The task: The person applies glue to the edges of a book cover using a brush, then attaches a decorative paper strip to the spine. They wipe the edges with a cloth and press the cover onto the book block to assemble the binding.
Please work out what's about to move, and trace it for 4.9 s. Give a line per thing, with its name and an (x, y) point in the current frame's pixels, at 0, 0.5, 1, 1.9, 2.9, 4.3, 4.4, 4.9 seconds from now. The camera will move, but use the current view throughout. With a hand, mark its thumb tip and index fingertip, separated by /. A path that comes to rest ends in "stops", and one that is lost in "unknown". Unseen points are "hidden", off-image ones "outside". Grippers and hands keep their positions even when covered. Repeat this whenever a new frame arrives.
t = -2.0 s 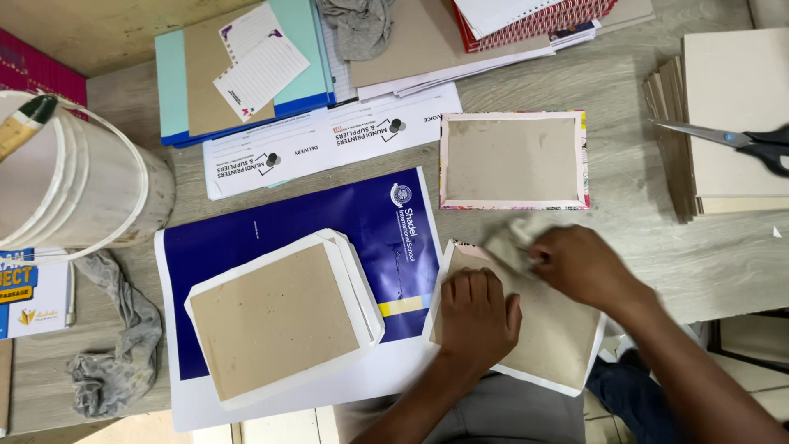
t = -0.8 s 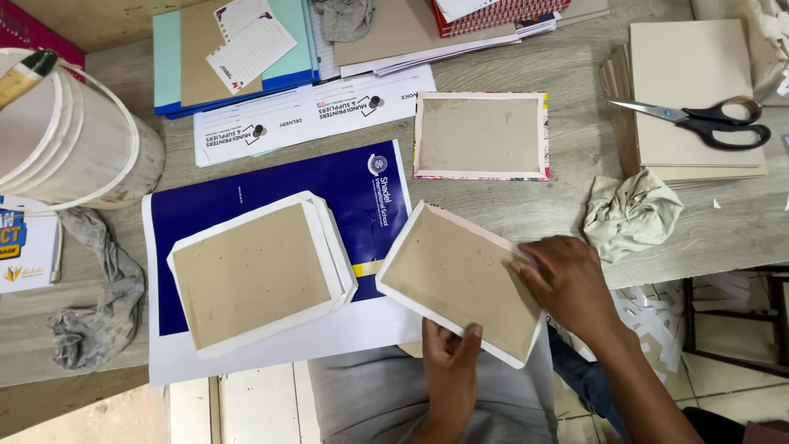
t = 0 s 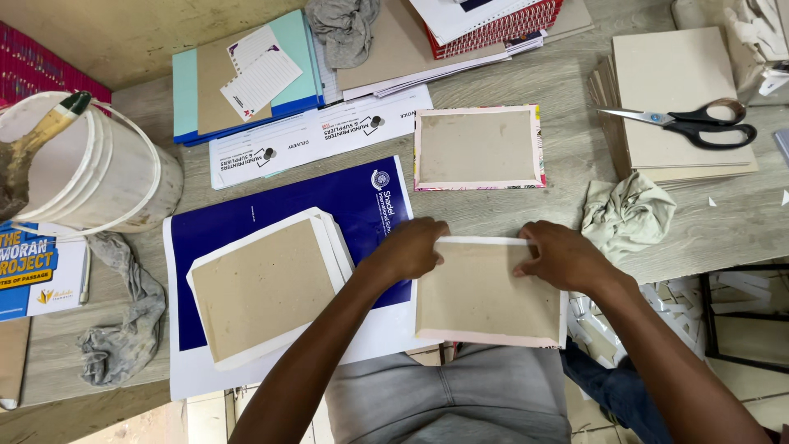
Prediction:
cover board wrapped in pink floral paper: (491, 292) (491, 272) (494, 271) (495, 270) (507, 286) (507, 279) (503, 281) (510, 288)
crumpled off-white cloth: (627, 213) (627, 213) (588, 196) (595, 226) (530, 195) (550, 197) (508, 187) (627, 229)
left hand: (439, 257)/(447, 233) (501, 251)/(495, 216) (511, 256)/(522, 236) (511, 252)/(510, 240) (534, 274)/(502, 236) (506, 257)/(486, 246) (503, 255)/(489, 251) (509, 261)/(485, 253)
right hand: (523, 269)/(523, 244) (525, 263)/(536, 239) (541, 230)/(538, 218) (563, 260)/(560, 264) (519, 248)/(513, 251) (535, 246)/(535, 258) (501, 237)/(505, 247) (598, 273)/(600, 283)

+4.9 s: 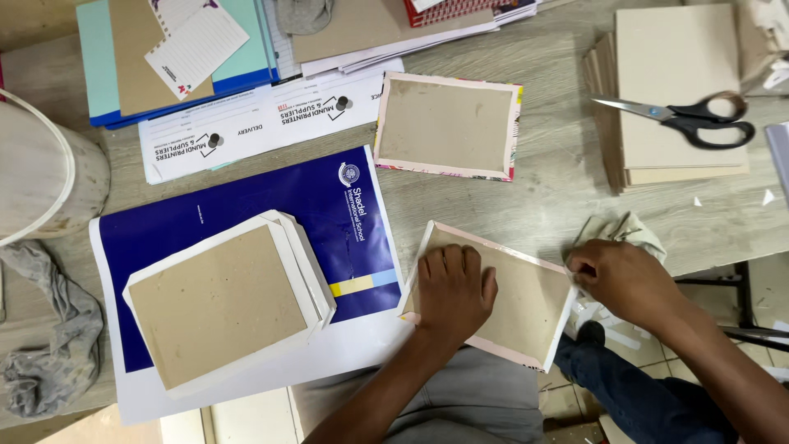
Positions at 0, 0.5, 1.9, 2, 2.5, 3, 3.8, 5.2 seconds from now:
cover board wrapped in pink floral paper: (491, 296) (488, 300) (541, 389) (538, 379) (531, 402) (485, 356) (442, 403) (482, 318)
crumpled off-white cloth: (620, 241) (592, 201) stops
left hand: (490, 266)/(465, 256) (474, 341)/(471, 365) (456, 341)/(463, 333) (462, 337)/(460, 334) (478, 343)/(474, 321) (408, 345)/(415, 355) (474, 354)/(466, 352) (449, 239)/(447, 255)
right hand: (580, 274)/(582, 285) (529, 242)/(524, 230) (471, 329)/(467, 330) (472, 333)/(466, 333) (482, 353)/(500, 365) (553, 272)/(545, 276) (489, 354)/(494, 363) (553, 258)/(540, 251)

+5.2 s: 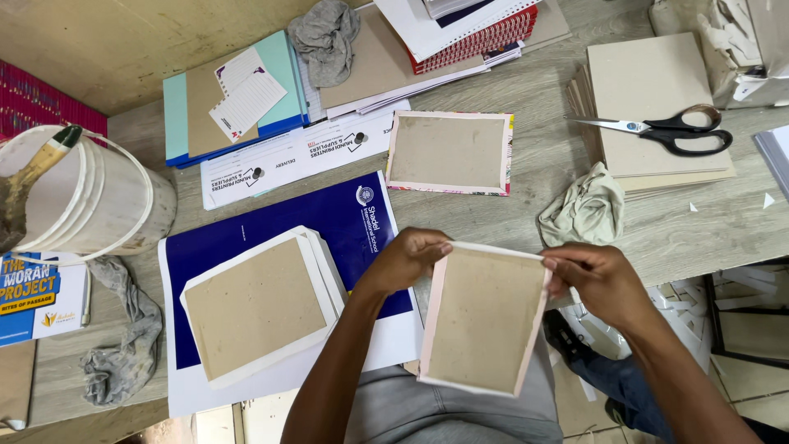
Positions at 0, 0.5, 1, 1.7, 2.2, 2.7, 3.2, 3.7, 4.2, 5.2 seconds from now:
cover board wrapped in pink floral paper: (485, 318) (483, 290) (481, 305) (486, 302) (480, 301) (483, 308) (496, 304) (490, 308) (481, 299) (474, 375)
crumpled off-white cloth: (583, 210) (583, 210) (583, 210) (549, 225) (521, 215) (590, 222) stops
left hand: (451, 245)/(450, 260) (471, 245)/(464, 212) (475, 268)/(496, 235) (480, 262)/(488, 256) (476, 259)/(481, 259) (474, 251)/(468, 232) (439, 224)/(466, 236) (435, 265)/(463, 243) (405, 250)/(420, 229) (485, 353)/(489, 347)
right hand: (549, 262)/(538, 257) (510, 251)/(524, 229) (506, 267)/(523, 238) (539, 255)/(537, 260) (515, 245)/(517, 252) (564, 300)/(556, 313) (537, 315)/(522, 303) (540, 308)/(524, 290) (537, 306)/(519, 298) (505, 333)/(501, 338)

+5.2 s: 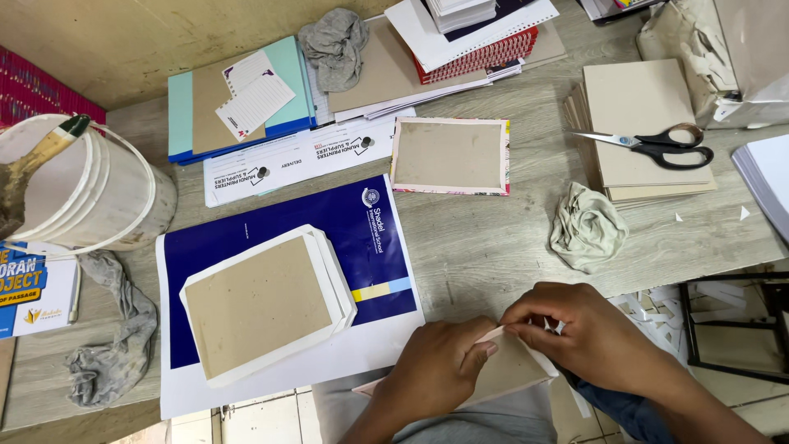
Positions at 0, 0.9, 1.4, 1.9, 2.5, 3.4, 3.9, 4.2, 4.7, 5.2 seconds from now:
cover board wrapped in pink floral paper: (481, 368) (476, 373) (477, 333) (499, 365) (526, 361) (474, 341) (467, 334) (471, 305) (479, 290) (479, 293)
left hand: (492, 345)/(494, 341) (460, 298)/(458, 321) (407, 266)/(418, 290) (490, 305)/(487, 321) (478, 303)/(474, 316) (351, 274)/(429, 271) (401, 269)/(404, 293) (428, 243)/(437, 235) (465, 253)/(466, 223) (469, 251)/(473, 224)
right hand: (511, 327)/(506, 332) (503, 324)/(485, 290) (523, 319)/(541, 347) (500, 328)/(508, 341) (487, 321)/(497, 333) (505, 256)/(532, 290) (515, 253)/(519, 279) (512, 241)/(502, 238) (489, 246)/(503, 222) (489, 269)/(491, 246)

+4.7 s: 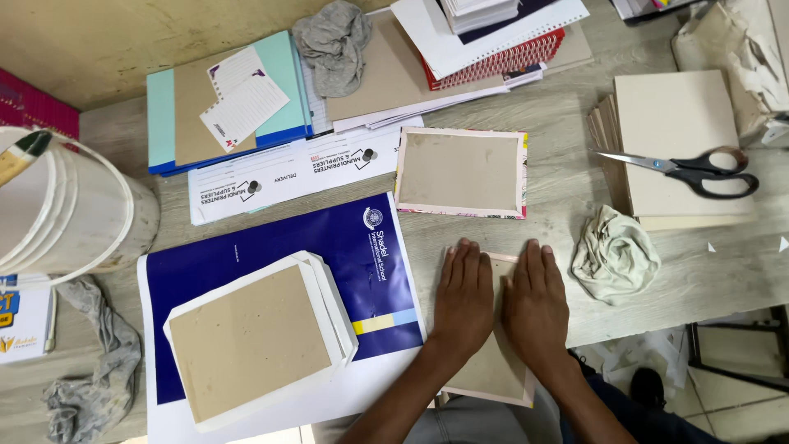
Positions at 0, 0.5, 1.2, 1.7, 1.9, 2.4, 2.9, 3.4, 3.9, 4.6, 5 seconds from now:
cover board wrapped in pink floral paper: (493, 327) (494, 332) (494, 329) (492, 329) (495, 333) (495, 342) (534, 306) (531, 236) (480, 157) (503, 174) (505, 216)
cover board wrapped in pink floral paper: (461, 173) (461, 173) (461, 173) (461, 173) (461, 173) (461, 173) (461, 173) (461, 173) (461, 173) (505, 223) (503, 194)
crumpled off-white cloth: (615, 254) (615, 254) (521, 238) (502, 234) (567, 237) (601, 214) stops
left hand: (478, 286)/(479, 252) (483, 285)/(487, 254) (481, 283)/(483, 271) (478, 282)/(484, 276) (478, 285)/(484, 279) (474, 282)/(462, 253) (507, 323)/(512, 304) (382, 218)/(444, 199) (418, 135)/(413, 149) (428, 180)/(424, 163) (425, 210)/(419, 204)
right hand: (504, 278)/(519, 251) (504, 303)/(506, 278) (532, 263)/(529, 259) (516, 263)/(519, 258) (580, 271)/(576, 262) (547, 267)/(539, 266) (607, 303)/(568, 290) (609, 248)/(576, 222) (410, 211)/(417, 181) (571, 140)/(573, 135) (594, 178)/(585, 180)

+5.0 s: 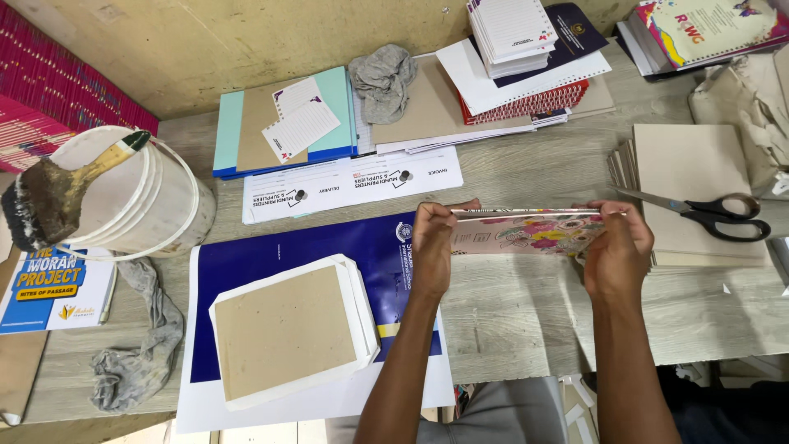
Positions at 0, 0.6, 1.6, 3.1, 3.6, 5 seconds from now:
cover board wrapped in pink floral paper: (524, 234) (521, 245) (522, 249) (511, 249) (505, 256) (494, 187)
left hand: (453, 221)/(449, 215) (455, 215)/(468, 213) (463, 210)/(474, 208) (504, 230)/(462, 205) (462, 216)/(442, 204) (442, 167)/(437, 156)
right hand: (607, 209)/(599, 210) (607, 217)/(597, 217) (610, 221)/(607, 226) (558, 227)/(567, 214) (572, 206)/(553, 236) (535, 156)/(555, 136)

